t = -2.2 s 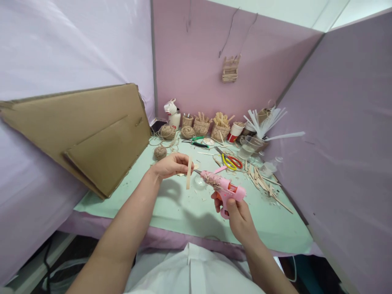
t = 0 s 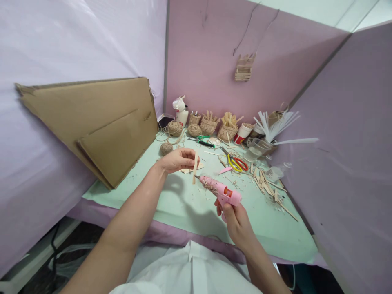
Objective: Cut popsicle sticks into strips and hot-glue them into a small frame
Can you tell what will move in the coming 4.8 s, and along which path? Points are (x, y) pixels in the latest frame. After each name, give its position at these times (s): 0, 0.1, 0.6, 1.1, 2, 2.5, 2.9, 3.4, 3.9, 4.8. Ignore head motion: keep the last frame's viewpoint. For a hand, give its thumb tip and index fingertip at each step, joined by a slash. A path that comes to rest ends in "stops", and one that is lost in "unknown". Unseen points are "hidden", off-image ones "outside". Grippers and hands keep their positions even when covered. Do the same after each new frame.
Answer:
pink hot glue gun: (223, 193) (223, 193) (224, 199) (259, 197) (231, 189) (230, 188) (230, 188) (229, 190) (255, 192) (255, 204)
wooden popsicle stick: (195, 168) (195, 167) (191, 159) (194, 158) (201, 175) (200, 176) (200, 176) (200, 173) (205, 167) (203, 170)
left hand: (196, 164)/(197, 161) (196, 164)/(197, 161) (193, 156)/(193, 154) (197, 160)/(197, 158) (203, 172)/(206, 167) (202, 173)/(207, 168) (202, 173)/(207, 167) (204, 171)/(207, 167) (206, 170)/(205, 167) (205, 171)/(204, 170)
right hand: (223, 200)/(215, 202) (224, 200)/(215, 202) (227, 207)/(218, 205) (258, 199)/(265, 206) (234, 198)/(222, 193) (233, 197)/(221, 194) (233, 197)/(221, 196) (231, 199)/(220, 190) (252, 197)/(258, 201) (212, 181)/(224, 159)

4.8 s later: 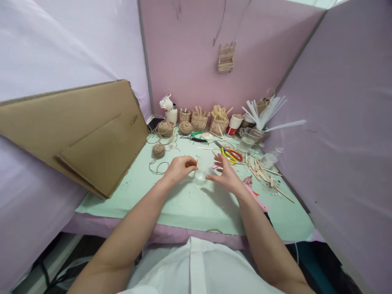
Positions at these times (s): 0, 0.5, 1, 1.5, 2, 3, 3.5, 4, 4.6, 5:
wooden popsicle stick: (196, 167) (197, 167) (197, 167) (197, 168) (197, 169) (205, 169) stops
left hand: (198, 168)/(197, 167) (198, 168)/(198, 167) (198, 168)/(198, 166) (197, 168)/(197, 169) (197, 168)/(198, 170) (205, 179)/(206, 159) (203, 178)/(203, 158) (202, 178)/(203, 158) (201, 182)/(201, 157) (203, 181)/(201, 157)
right hand: (206, 176)/(217, 153) (202, 175)/(209, 155) (201, 176)/(208, 156) (201, 176)/(207, 156) (201, 176)/(208, 156) (210, 175)/(207, 159) (213, 164)/(210, 165) (210, 164)/(209, 167) (217, 163)/(213, 157) (212, 169)/(211, 160)

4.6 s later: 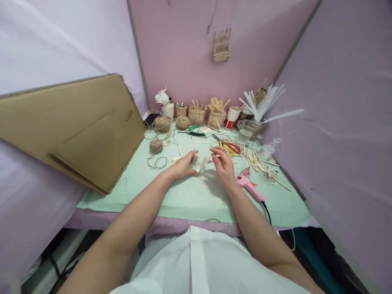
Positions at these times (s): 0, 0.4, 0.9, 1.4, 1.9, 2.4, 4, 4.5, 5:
wooden popsicle stick: (203, 165) (203, 164) (204, 164) (204, 164) (204, 164) (203, 163) (200, 165) (196, 164) (195, 164)
left hand: (199, 175)/(199, 151) (201, 174)/(199, 150) (201, 172)/(202, 155) (201, 172)/(202, 155) (201, 175)/(201, 154) (202, 171)/(202, 155) (198, 177)/(203, 161) (177, 149)/(177, 149) (182, 148)/(178, 148)
right hand: (214, 156)/(210, 150) (210, 162)/(208, 153) (207, 158)/(205, 159) (207, 158)/(205, 159) (210, 157)/(205, 157) (203, 168)/(202, 157) (203, 169)/(208, 146) (198, 169)/(209, 146) (198, 172)/(213, 145)

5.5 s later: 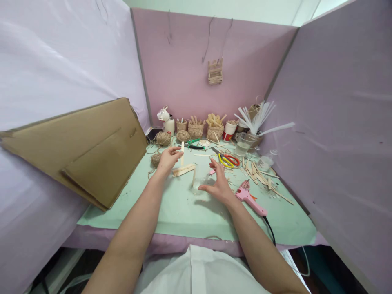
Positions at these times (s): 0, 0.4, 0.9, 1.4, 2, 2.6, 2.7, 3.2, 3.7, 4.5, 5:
pink hot glue gun: (248, 198) (248, 198) (248, 198) (248, 198) (245, 194) (243, 181) (239, 181) (215, 195) (214, 194) (213, 195) (210, 197)
wooden popsicle stick: (183, 154) (184, 166) (192, 175) (176, 170) (177, 173) (178, 173) (179, 174) (183, 183) (184, 184) (184, 183) (181, 178)
left hand: (184, 152)/(182, 149) (186, 166)/(184, 164) (191, 174)/(194, 170) (178, 171)/(179, 169) (178, 174)/(179, 170) (179, 174)/(181, 170) (180, 174)/(182, 171) (183, 182)/(186, 177) (185, 183)/(188, 178) (184, 182)/(188, 177) (182, 176)/(184, 172)
right hand: (199, 184)/(211, 158) (201, 183)/(200, 186) (196, 187)/(197, 192) (231, 192)/(232, 189) (246, 202)/(255, 200) (242, 189)/(236, 189) (239, 190)/(228, 189) (216, 206)/(208, 203) (215, 204)/(208, 204) (214, 204)/(210, 207) (213, 207)/(209, 210)

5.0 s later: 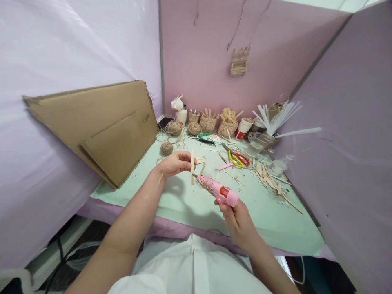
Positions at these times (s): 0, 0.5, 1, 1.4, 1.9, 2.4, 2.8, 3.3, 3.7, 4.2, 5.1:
pink hot glue gun: (220, 191) (219, 193) (218, 193) (238, 193) (251, 196) (257, 202) stops
wooden popsicle stick: (192, 168) (192, 166) (192, 166) (195, 167) (204, 168) (213, 170) (213, 176) (209, 174) stops
left hand: (193, 167)/(194, 163) (192, 165)/(193, 161) (192, 165)/(193, 161) (196, 168)/(197, 164) (205, 174)/(206, 171) (213, 175)/(213, 174) (198, 168)/(210, 161) (205, 170)/(210, 168) stops
right hand: (221, 202)/(216, 204) (221, 202)/(217, 207) (220, 202)/(215, 205) (238, 200)/(238, 200) (251, 195)/(258, 196) (218, 168)/(220, 174) (223, 172)/(223, 177) (215, 171)/(213, 173) (213, 170)/(213, 172) stops

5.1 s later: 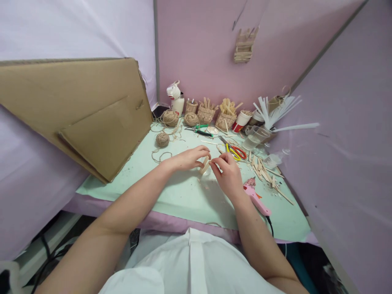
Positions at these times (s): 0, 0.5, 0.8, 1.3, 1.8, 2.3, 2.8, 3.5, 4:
small clear plastic cup: (206, 171) (206, 171) (205, 171) (206, 171) (206, 171) (207, 170) (210, 168) (215, 174) (216, 172)
left hand: (202, 164)/(212, 161) (204, 164)/(212, 161) (204, 164)/(212, 161) (205, 164)/(211, 161) (204, 164)/(212, 161) (204, 166)/(216, 154) (207, 171)/(211, 156) (212, 172)/(211, 163) (212, 173)/(212, 162)
right hand: (212, 162)/(210, 164) (212, 162)/(210, 162) (212, 162)/(210, 162) (211, 162)/(210, 163) (211, 161)/(210, 163) (213, 164)/(214, 158) (210, 168)/(216, 158) (216, 162)/(218, 161) (221, 160)/(219, 158)

